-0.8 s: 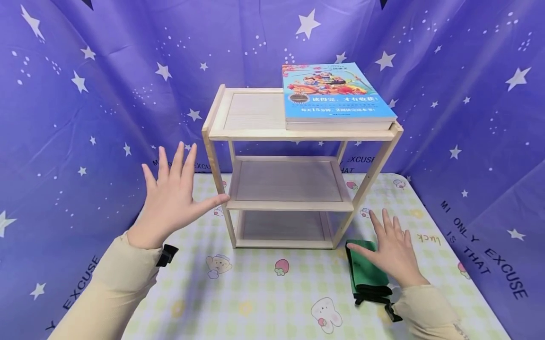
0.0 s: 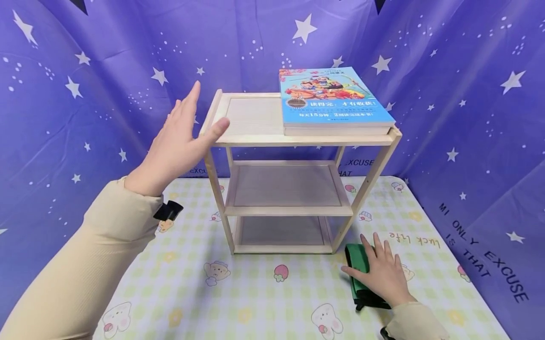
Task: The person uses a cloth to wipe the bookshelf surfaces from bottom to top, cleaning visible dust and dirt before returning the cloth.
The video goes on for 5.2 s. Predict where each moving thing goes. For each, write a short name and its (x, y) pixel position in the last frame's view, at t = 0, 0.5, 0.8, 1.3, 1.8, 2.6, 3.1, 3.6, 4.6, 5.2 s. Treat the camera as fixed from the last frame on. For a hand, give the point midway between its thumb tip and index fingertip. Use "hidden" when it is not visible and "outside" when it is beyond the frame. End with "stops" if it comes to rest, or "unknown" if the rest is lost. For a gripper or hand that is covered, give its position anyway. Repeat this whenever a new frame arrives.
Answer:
green cloth with black trim: (364, 274) (364, 274) (362, 272) (361, 270) (359, 269) (351, 278) (348, 278) (334, 275) (317, 259) (307, 242)
left hand: (218, 99) (207, 82) (214, 89) (225, 98) (229, 103) stops
right hand: (360, 252) (364, 258) (364, 262) (365, 264) (363, 265) (357, 272) (353, 274) (340, 271) (323, 257) (313, 245)

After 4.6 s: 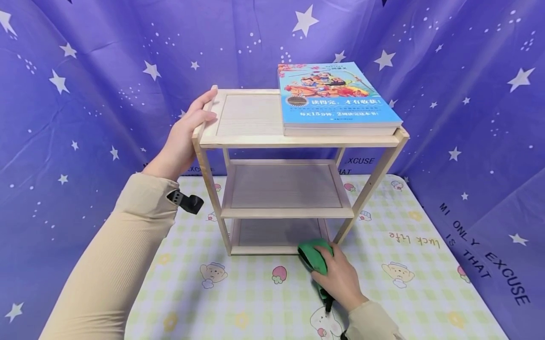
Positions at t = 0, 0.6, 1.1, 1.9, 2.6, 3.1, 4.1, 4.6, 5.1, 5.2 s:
green cloth with black trim: (317, 262) (306, 244) (306, 236) (304, 236) (295, 237) (292, 237) (281, 243) (267, 243) (257, 242) (255, 242)
right hand: (322, 259) (312, 246) (312, 234) (307, 234) (298, 236) (295, 237) (284, 245) (267, 246) (257, 246) (255, 246)

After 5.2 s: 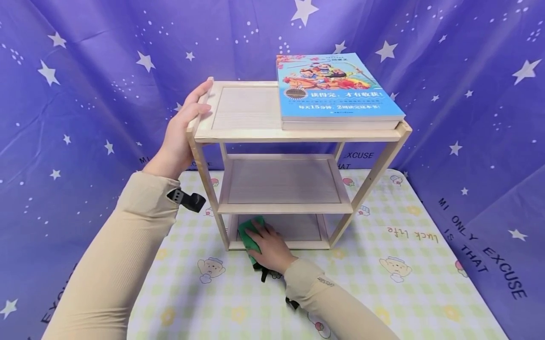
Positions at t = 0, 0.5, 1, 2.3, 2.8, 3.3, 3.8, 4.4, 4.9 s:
green cloth with black trim: (253, 237) (250, 236) (250, 237) (263, 240) (270, 241) (278, 242) (284, 243) (293, 243) (294, 242)
right hand: (254, 241) (247, 241) (248, 243) (260, 245) (266, 245) (274, 245) (280, 245) (288, 245) (290, 244)

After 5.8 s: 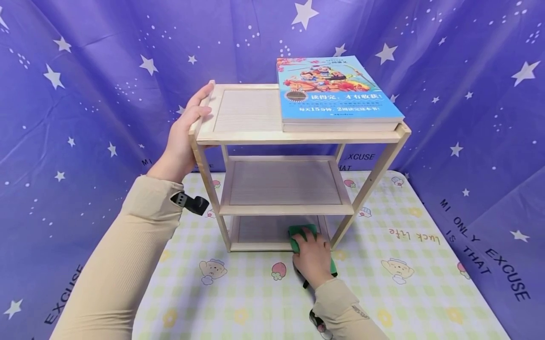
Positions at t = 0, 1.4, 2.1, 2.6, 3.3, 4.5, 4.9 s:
green cloth with black trim: (307, 245) (312, 240) (310, 234) (310, 231) (310, 232) (302, 235) (297, 236)
right hand: (303, 246) (311, 239) (312, 232) (311, 228) (310, 230) (302, 236) (297, 236)

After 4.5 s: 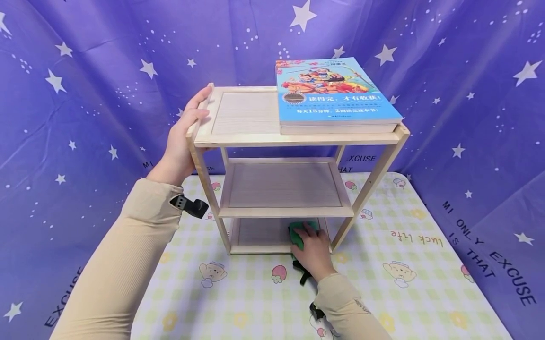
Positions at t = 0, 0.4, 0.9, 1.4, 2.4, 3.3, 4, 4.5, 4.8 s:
green cloth with black trim: (302, 238) (297, 239) (292, 239) (285, 240) (271, 240) (257, 239) stops
right hand: (302, 238) (297, 239) (293, 240) (285, 241) (270, 242) (256, 242) stops

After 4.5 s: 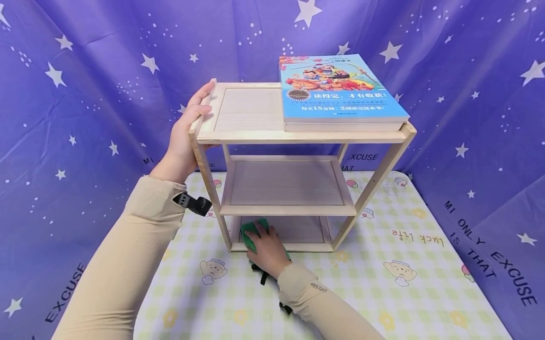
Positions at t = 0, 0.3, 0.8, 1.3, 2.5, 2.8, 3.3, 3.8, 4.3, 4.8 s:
green cloth with black trim: (255, 237) (256, 237) (256, 238) (258, 238) (269, 240) (273, 240) (282, 243) (287, 244) (297, 246) (307, 248)
right hand: (254, 242) (254, 242) (254, 242) (257, 242) (266, 242) (270, 242) (278, 242) (282, 244) (294, 245) (304, 246)

